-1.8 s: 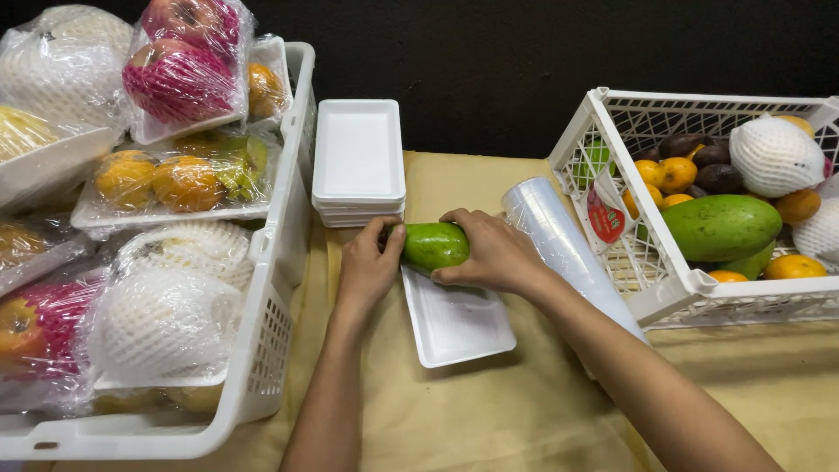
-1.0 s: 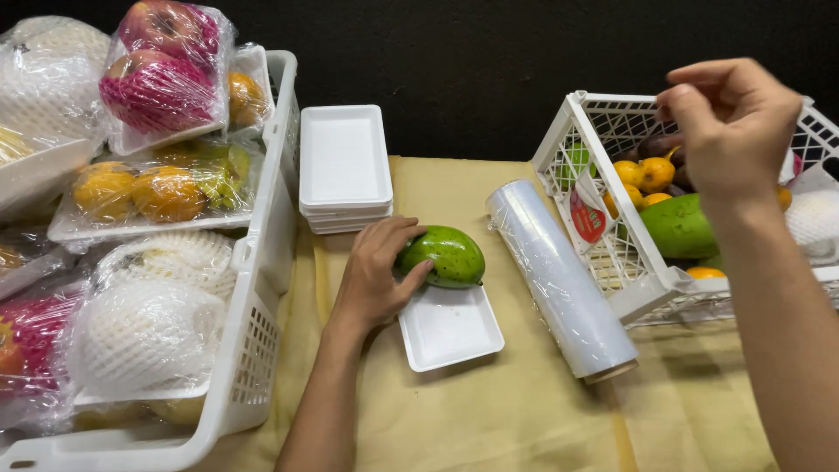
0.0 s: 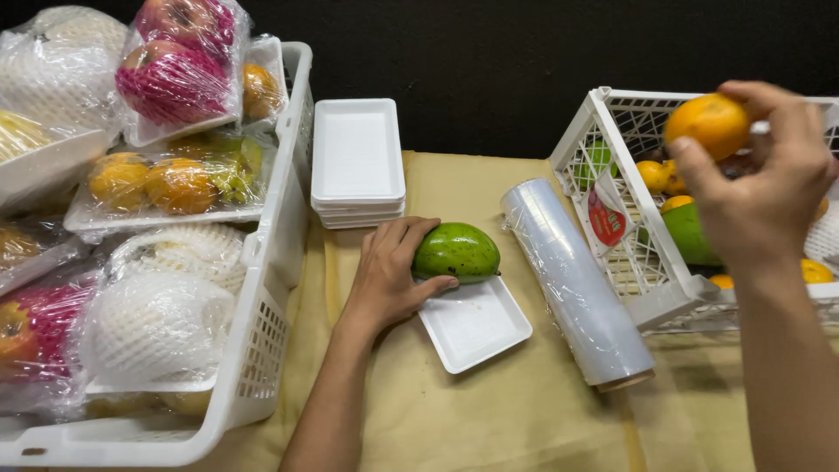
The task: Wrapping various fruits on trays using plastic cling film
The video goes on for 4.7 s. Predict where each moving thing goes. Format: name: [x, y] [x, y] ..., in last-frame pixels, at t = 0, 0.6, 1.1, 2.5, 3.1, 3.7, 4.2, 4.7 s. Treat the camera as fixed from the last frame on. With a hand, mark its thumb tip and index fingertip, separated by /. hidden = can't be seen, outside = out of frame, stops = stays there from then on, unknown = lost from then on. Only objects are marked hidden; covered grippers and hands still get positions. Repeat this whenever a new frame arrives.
small orange: [707, 127] [440, 297] [442, 302] [445, 300] [443, 302] [442, 304] [443, 302] [450, 306]
dark purple fruit: [686, 146] [686, 146] [686, 146] [677, 145] [533, 253] [483, 297] [483, 298] [500, 302]
left hand: [454, 281]/[439, 223] [427, 272]/[430, 256] [432, 285]/[431, 259] [455, 279]/[460, 261] [453, 285]/[458, 262] [453, 289]/[456, 263] [455, 288]/[456, 267] [460, 278]/[461, 264]
right hand: [685, 137]/[728, 88] [436, 317]/[442, 277] [439, 323]/[454, 285] [671, 151]/[702, 136] [539, 282]/[528, 229] [493, 318]/[485, 281] [479, 318]/[483, 282] [745, 139]/[746, 125]

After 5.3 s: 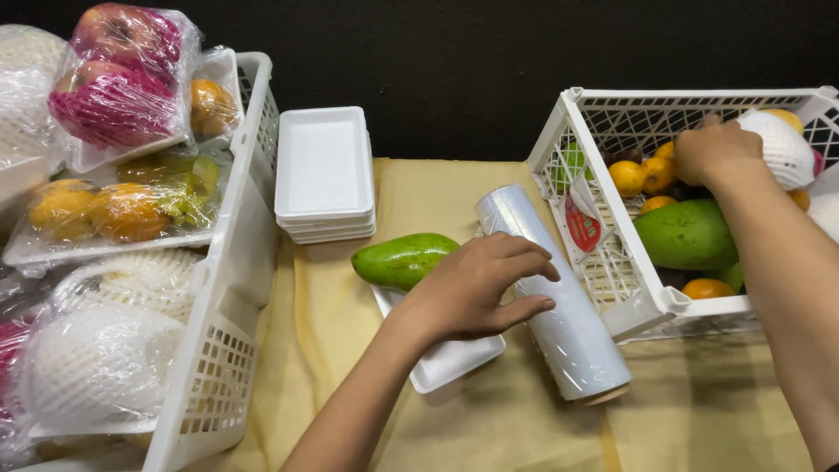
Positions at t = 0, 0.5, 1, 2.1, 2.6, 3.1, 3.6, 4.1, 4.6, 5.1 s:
green mango: [405, 261] [405, 261] [405, 261] [419, 276] [418, 277] [365, 323] [350, 343] [338, 366] stops
white foam tray: [446, 347] [446, 347] [446, 347] [446, 347] [437, 335] [407, 342] [396, 352] [406, 392] stops
small orange: [409, 324] [406, 322] [406, 322] [406, 322] [420, 336] [410, 361] [403, 389] stops
dark purple fruit: [455, 326] [455, 326] [455, 326] [455, 326] [463, 323] [425, 314] [419, 321] stops
dark purple fruit: [675, 136] [670, 119] [516, 283] [439, 360] [454, 354] [453, 344] [451, 351] stops
roll of cling film: [552, 292] [552, 292] [552, 292] [552, 292] [552, 292] [552, 292] [542, 294] [529, 297] [536, 309] [527, 313]
left hand: [547, 304]/[551, 281] [564, 255]/[576, 219] [511, 311]/[505, 266] [409, 289]/[404, 261] [429, 271]/[403, 245] [383, 304]/[343, 291] [360, 306]/[312, 286] [462, 309]/[446, 275] [454, 240]/[461, 249] [449, 260]/[458, 272]
right hand: [685, 162]/[687, 156] [689, 109]/[675, 103] [542, 287]/[537, 258] [496, 383]/[497, 353] [492, 389]/[512, 331] [475, 363]/[489, 306] [569, 297]/[573, 259] [508, 292]/[542, 250] [534, 318]/[554, 250] [508, 360]/[554, 283]

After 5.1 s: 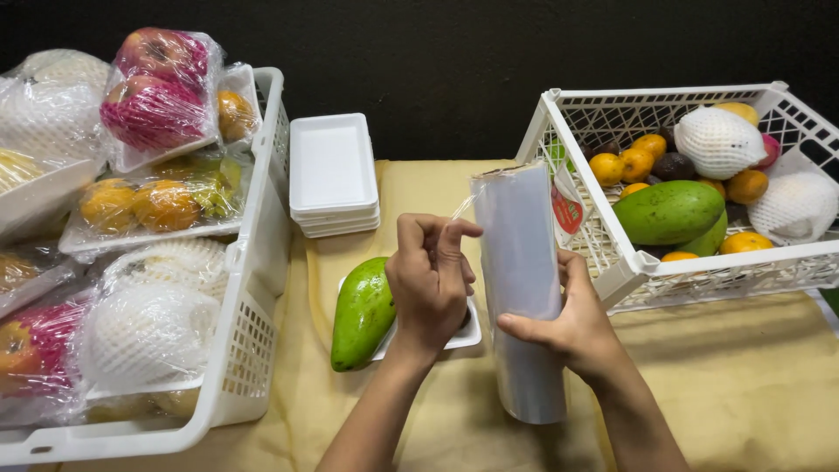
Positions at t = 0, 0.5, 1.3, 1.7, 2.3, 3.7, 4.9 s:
roll of cling film: [522, 288] [524, 274] [546, 250] [533, 281] [530, 294] [529, 330] [451, 299]
left hand: [451, 221]/[459, 234] [397, 227]/[422, 228] [471, 360]/[472, 366] [411, 267]/[486, 293] [455, 263]/[457, 276] [305, 279]/[304, 308] [310, 279]/[327, 284]
right hand: [505, 320]/[544, 255] [494, 304]/[540, 214] [517, 274]/[567, 192] [511, 297]/[552, 214] [506, 298]/[522, 254] [552, 331]/[507, 285] [424, 284]/[415, 262]

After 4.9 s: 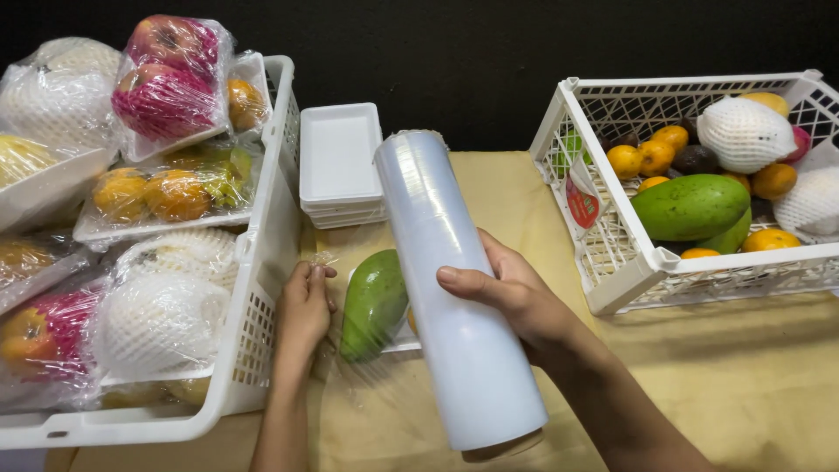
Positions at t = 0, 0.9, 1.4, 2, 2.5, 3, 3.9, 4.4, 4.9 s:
green mango: [374, 303] [374, 303] [374, 303] [374, 303] [374, 303] [389, 284] [381, 292] [379, 309] [377, 303]
white foam tray: [405, 330] [405, 330] [405, 330] [405, 330] [405, 330] [405, 330] [421, 301] [407, 307] [413, 309]
small orange: [413, 319] [413, 319] [413, 319] [413, 319] [413, 319] [413, 319] [431, 312] [425, 337] [427, 328]
dark purple fruit: [434, 272] [434, 272] [434, 272] [434, 272] [434, 272] [434, 272] [435, 273] [432, 282] [436, 291]
dark purple fruit: [464, 301] [464, 301] [464, 301] [464, 301] [464, 301] [464, 301] [464, 299] [458, 325] [456, 317]
roll of cling film: [459, 292] [541, 276] [546, 285] [550, 288] [551, 290] [547, 280] [538, 286] stops
left hand: [317, 268]/[334, 274] [322, 273]/[329, 282] [323, 276]/[329, 284] [326, 275]/[329, 281] [303, 272]/[328, 277] [415, 306]/[367, 260] [390, 313]/[351, 277] [362, 328]/[325, 285] [372, 313]/[340, 280]
right hand: [431, 277]/[422, 254] [503, 269]/[539, 196] [532, 249]/[533, 217] [524, 259]/[526, 230] [519, 263]/[530, 226] [502, 278]/[521, 223] [464, 297]/[477, 262] [464, 307]/[471, 267] [463, 309]/[470, 269]

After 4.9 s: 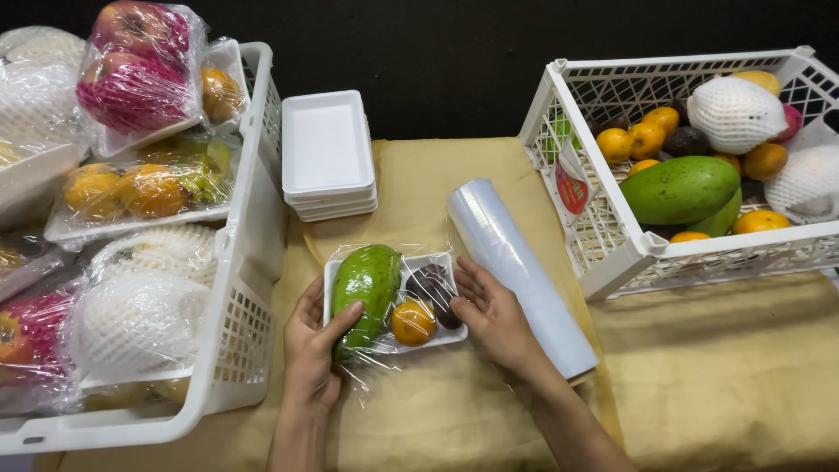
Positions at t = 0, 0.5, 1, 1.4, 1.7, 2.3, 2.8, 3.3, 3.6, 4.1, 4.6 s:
green mango: [364, 296] [362, 297] [358, 307] [359, 305] [356, 301] [357, 263] [366, 258] [346, 228] [341, 200] [402, 220] [404, 223]
white foam tray: [400, 302] [399, 300] [398, 297] [405, 291] [412, 286] [430, 245] [432, 242] [419, 204] [424, 178] [468, 203] [467, 207]
small orange: [413, 321] [414, 319] [418, 311] [422, 308] [417, 298] [436, 267] [443, 258] [421, 221] [429, 196] [469, 214] [480, 220]
dark purple fruit: [426, 282] [426, 277] [428, 265] [429, 258] [425, 245] [448, 201] [451, 197] [431, 152] [424, 129] [464, 166] [467, 170]
dark purple fruit: [447, 308] [448, 304] [452, 287] [457, 285] [455, 273] [488, 239] [489, 229] [471, 183] [480, 155] [509, 180] [513, 182]
roll of cling film: [522, 279] [522, 279] [522, 279] [522, 279] [522, 279] [498, 307] [456, 329] [458, 315] [441, 309] [405, 318] [404, 318]
left hand: [360, 307]/[328, 274] [362, 314]/[350, 277] [346, 331]/[359, 305] [346, 334]/[360, 301] [338, 329]/[358, 305] [333, 300]/[363, 261] [347, 288]/[370, 248] [320, 262]/[340, 219] [315, 235]/[340, 189] [385, 245]/[405, 212] [398, 246]/[409, 209]
right hand: [453, 300]/[461, 259] [452, 306]/[460, 259] [458, 294]/[457, 263] [465, 292]/[467, 242] [537, 271]/[526, 237] [500, 275]/[495, 242] [468, 267]/[466, 243] [444, 266]/[444, 250] [444, 258]/[447, 242] [482, 230]/[460, 222] [481, 181]/[504, 105]

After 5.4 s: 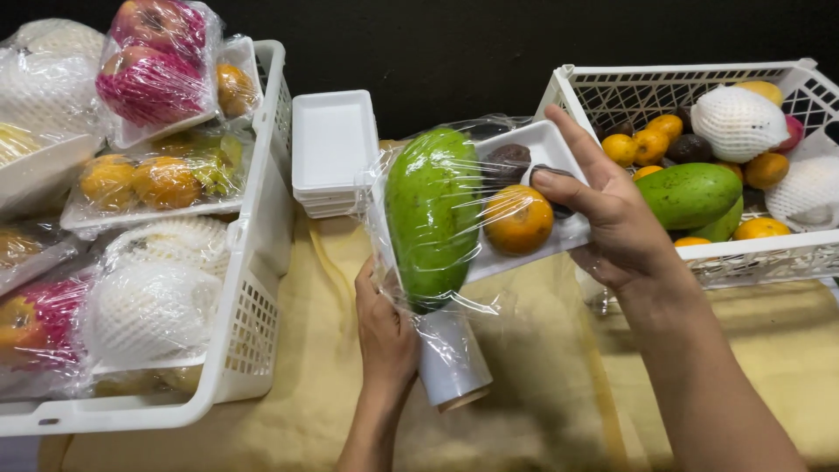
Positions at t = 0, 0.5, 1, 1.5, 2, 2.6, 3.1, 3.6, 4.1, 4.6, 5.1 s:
green mango: [433, 214] [468, 220] [535, 215] [545, 228] [468, 244] [399, 275] [351, 296] [351, 296] [392, 250] [394, 252] [362, 285]
white foam tray: [492, 207] [529, 209] [596, 205] [607, 214] [520, 235] [442, 246] [424, 274] [405, 304] [423, 282] [428, 281] [414, 282]
small orange: [518, 219] [550, 222] [616, 221] [620, 234] [529, 250] hidden hidden [418, 293] stops
dark purple fruit: [505, 165] [538, 168] [605, 169] [613, 179] [527, 201] hidden hidden hidden [422, 255] stops
dark purple fruit: [554, 190] [590, 191] [658, 191] [666, 198] [567, 218] [447, 259] [447, 265] [447, 271] stops
roll of cling film: [430, 312] [417, 306] [371, 280] [357, 283] [322, 263] [394, 248] [442, 242] [452, 250] [532, 241] [538, 259] [517, 242]
left hand: [400, 285]/[405, 256] [413, 287]/[363, 267] [349, 263]/[358, 259] [323, 254]/[346, 264] [267, 227]/[327, 224] [357, 209]/[377, 206] [422, 213]/[412, 209] [378, 237]/[367, 205] [403, 260]/[382, 227] [413, 267]/[386, 228] [419, 182]/[416, 161]
right hand: [541, 178]/[544, 108] [572, 184]/[578, 109] [641, 183]/[651, 111] [638, 197]/[663, 119] [532, 221]/[567, 140] [411, 273]/[433, 212] [449, 221]/[452, 195] [422, 230]/[432, 184] [505, 221]/[519, 165] [510, 248]/[518, 194] [505, 235]/[519, 176]

